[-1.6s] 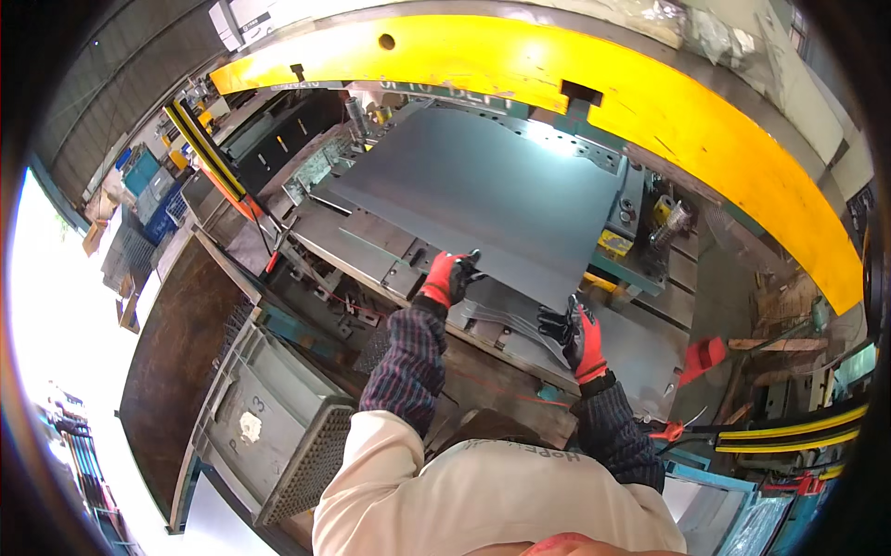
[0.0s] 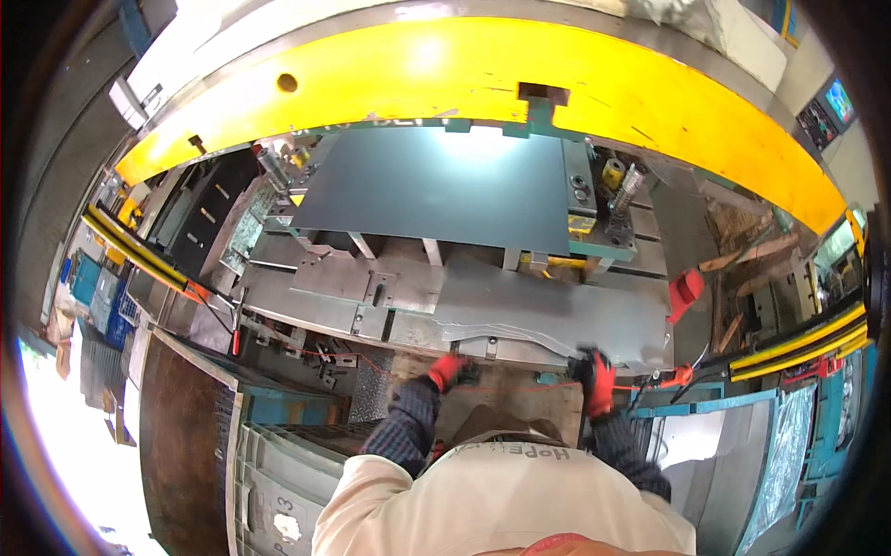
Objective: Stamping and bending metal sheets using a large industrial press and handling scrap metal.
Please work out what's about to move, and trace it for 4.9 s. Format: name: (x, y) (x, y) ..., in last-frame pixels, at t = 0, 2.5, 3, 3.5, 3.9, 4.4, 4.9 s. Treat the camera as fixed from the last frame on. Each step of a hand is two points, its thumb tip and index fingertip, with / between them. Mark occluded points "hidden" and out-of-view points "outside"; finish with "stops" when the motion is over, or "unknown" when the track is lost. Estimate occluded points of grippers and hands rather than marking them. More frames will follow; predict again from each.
large steel sheet with stamped cutouts: (439, 188) (450, 232) (435, 242) (438, 241) (439, 245) (450, 257) (444, 262)
long metal sheet pickup tool: hidden (686, 361) (566, 219) (583, 216) (572, 229) (582, 245) (583, 244)
left hand: (465, 363)/(468, 360) (448, 279)/(454, 279) (454, 289)/(455, 269) (458, 284)/(462, 269) (459, 281)/(465, 269) (451, 308)/(457, 296) (448, 302)/(458, 294)
right hand: (589, 353)/(581, 351) (648, 407)/(650, 399) (585, 272)/(592, 257) (604, 289)/(611, 269) (589, 291)/(599, 274) (606, 325)/(601, 307) (601, 316)/(606, 297)

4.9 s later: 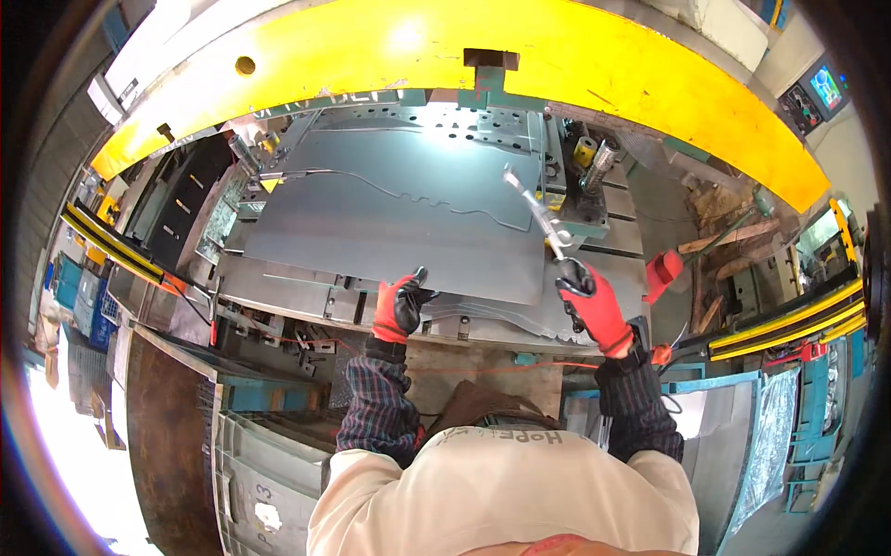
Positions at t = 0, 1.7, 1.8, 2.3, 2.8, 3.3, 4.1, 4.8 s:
large steel sheet with stamped cutouts: (398, 239) (423, 221) stops
wavy-edged stamped steel blank: hidden (445, 255) (469, 250) (474, 290) (531, 329) (543, 305) (542, 300) (522, 293)
long metal sheet pickup tool: (539, 213) (631, 328) (641, 335) (651, 325) (651, 325) (651, 325) (651, 325) (640, 334)
left hand: (409, 281)/(419, 272) (428, 290)/(433, 277) (454, 288)/(463, 279) (501, 355)/(498, 336) (548, 385)/(567, 383) (522, 388)/(531, 380) (466, 333)/(469, 333) (443, 323)/(448, 308)
right hand: (564, 288)/(569, 268) (613, 353)/(612, 350) (624, 365)/(630, 362) (599, 363)/(599, 344) (625, 375)/(620, 368) (638, 313)/(627, 309) (617, 316)/(626, 312) (615, 358)/(607, 355)

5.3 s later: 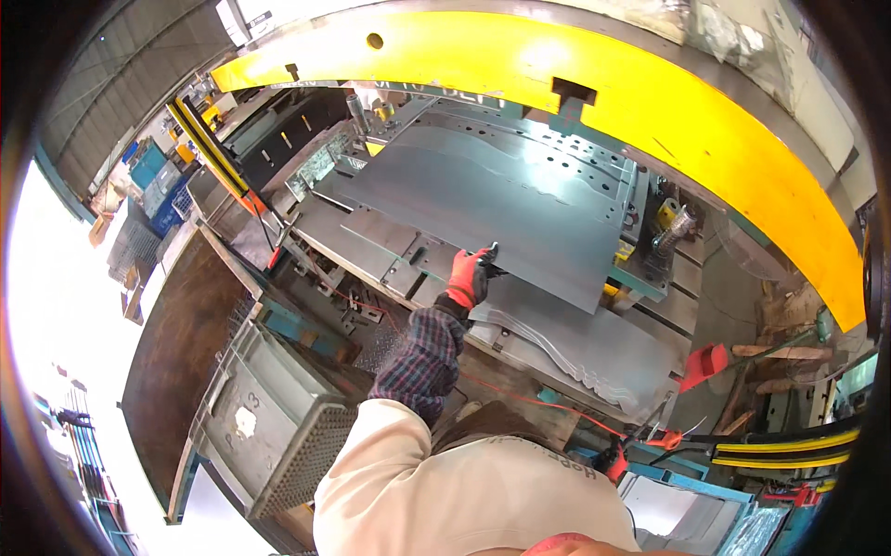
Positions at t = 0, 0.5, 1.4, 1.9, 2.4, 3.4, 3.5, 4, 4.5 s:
large steel sheet with stamped cutouts: (484, 213) (506, 170) (507, 160) (505, 150) (498, 145) (522, 165) stops
long metal sheet pickup tool: (645, 424) (631, 419) (611, 239) (619, 202) (621, 191) (541, 296) (509, 363) (574, 472) hidden
left hand: (488, 243)/(496, 250) (505, 193)/(513, 195) (500, 209)/(498, 186) (532, 189)/(514, 168) (537, 175)/(520, 156) (438, 444)/(439, 432) (422, 469)/(422, 463) (417, 460)/(422, 462) (424, 434)/(419, 442)
right hand: (618, 444)/(613, 436) (593, 451)/(584, 448) (613, 323)/(624, 310) (629, 252)/(637, 250) (636, 226)/(633, 228) (575, 362)/(565, 359) (553, 410)/(545, 409) (555, 499)/(560, 498) (561, 478)/(562, 474)

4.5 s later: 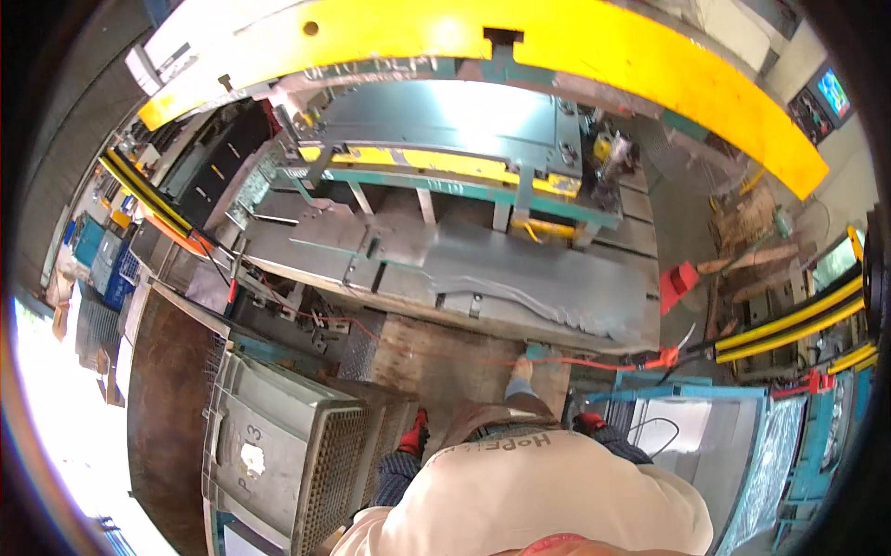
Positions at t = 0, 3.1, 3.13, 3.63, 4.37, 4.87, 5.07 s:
wavy-edged stamped steel blank: hidden (484, 153) (483, 154) (461, 173) (463, 210) (470, 291) (488, 315)
long metal sheet pickup tool: hidden (537, 219) (536, 224) (565, 300) (640, 333) (647, 328) (648, 328)
left hand: (427, 425)/(426, 435) (429, 119)/(443, 111) (425, 125)/(444, 117) (453, 205)/(466, 195) (414, 211)/(422, 205) (463, 339)/(470, 332) (490, 364)/(492, 354)
right hand: (573, 425)/(573, 422) (550, 266)/(558, 260) (549, 281)/(557, 272) (590, 368)/(585, 360) (619, 378)/(620, 376) (637, 357)/(643, 356) (634, 359)/(645, 356)

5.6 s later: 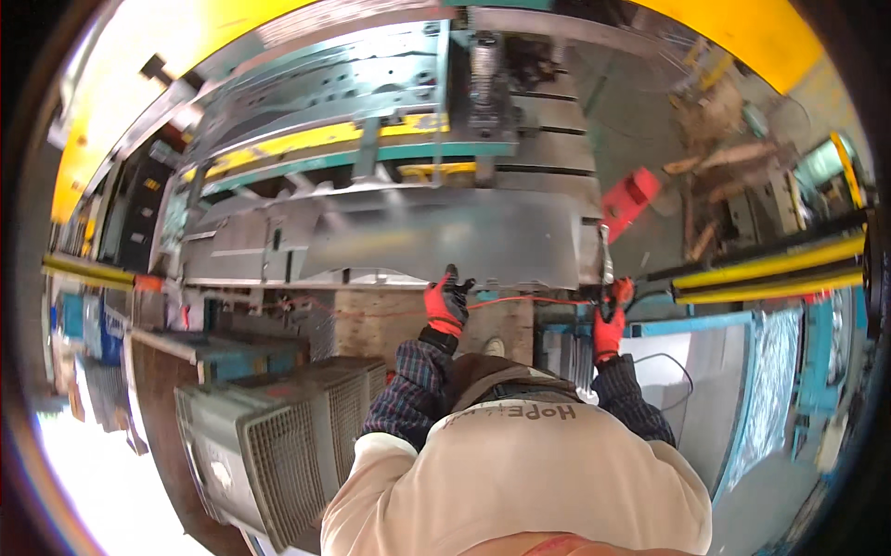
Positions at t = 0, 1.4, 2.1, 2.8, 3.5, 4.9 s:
large steel sheet with stamped cutouts: (320, 125) (280, 135) (244, 318) (297, 468) (291, 427) (316, 441)
wavy-edged stamped steel blank: (445, 236) (462, 230) stops
left hand: (452, 271)/(453, 272) (229, 145)/(233, 123) unknown
right hand: (599, 309)/(616, 298) (559, 286)/(559, 274) (495, 301)/(494, 294) (371, 269)/(350, 275) (426, 180)/(412, 180) (352, 213)/(325, 207)

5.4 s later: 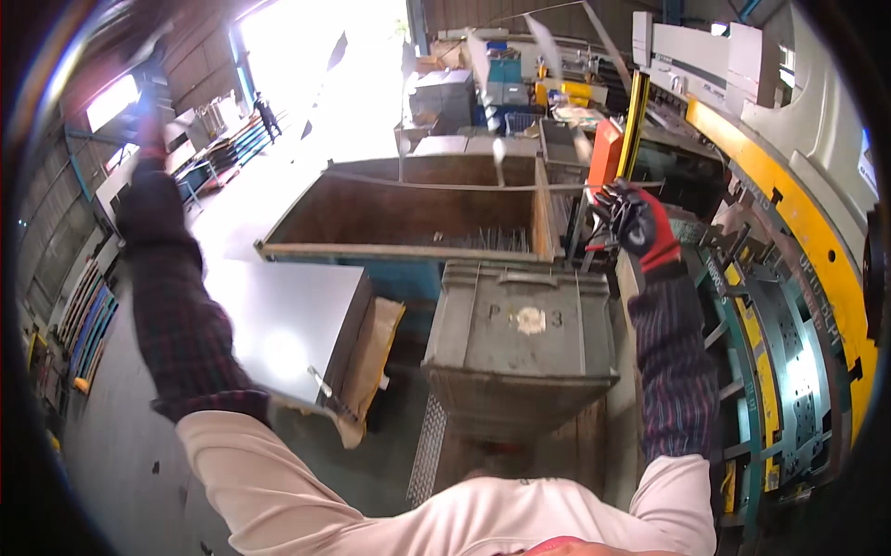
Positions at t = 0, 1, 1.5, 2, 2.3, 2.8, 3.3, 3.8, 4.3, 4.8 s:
left hand: (153, 114)/(143, 111) (442, 470)/(443, 465) (449, 490)/(451, 481) (429, 499)/(432, 491) (439, 486)/(442, 479) (479, 455)/(487, 451) (562, 504)/(561, 501) (567, 515)/(567, 512) (572, 522)/(576, 520) outside/(609, 555)
right hand: (634, 189)/(614, 183) (564, 521)/(559, 522) (569, 526)/(561, 527) (565, 519)/(556, 522) (563, 535)/(557, 536) outside outside outside outside outside

